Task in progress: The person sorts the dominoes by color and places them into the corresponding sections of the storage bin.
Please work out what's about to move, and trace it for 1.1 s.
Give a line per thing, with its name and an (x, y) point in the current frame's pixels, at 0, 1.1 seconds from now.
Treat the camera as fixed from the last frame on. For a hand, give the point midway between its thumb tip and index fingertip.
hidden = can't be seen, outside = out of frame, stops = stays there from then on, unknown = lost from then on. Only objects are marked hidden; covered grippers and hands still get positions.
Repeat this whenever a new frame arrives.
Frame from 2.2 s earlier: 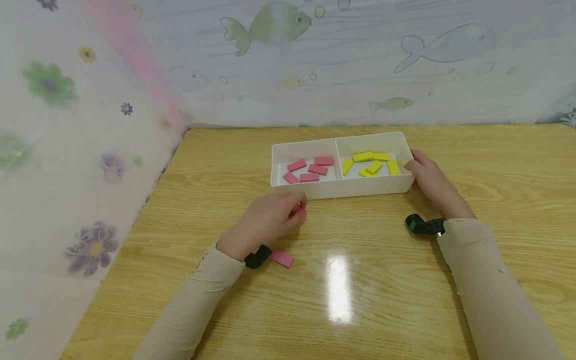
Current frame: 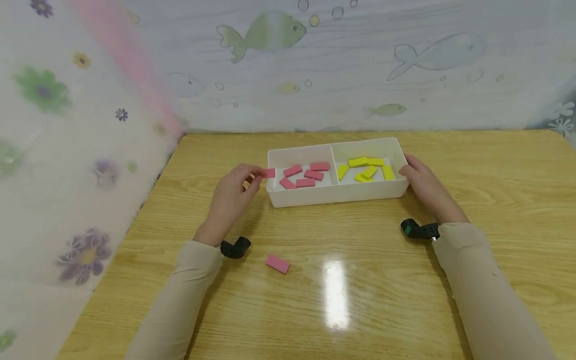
pink domino: (265, 173) (276, 163)
left hand: (262, 178) (275, 173)

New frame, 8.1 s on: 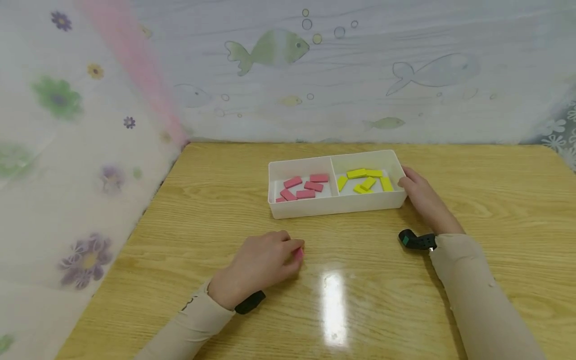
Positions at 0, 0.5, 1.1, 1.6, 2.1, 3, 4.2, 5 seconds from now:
pink domino: (298, 255) (296, 249) (289, 238) (290, 236) (286, 232) (289, 222) (294, 179) (301, 183)
left hand: (299, 252) (297, 248) (286, 239) (286, 238) (284, 229) (285, 227) (291, 193) (302, 191)

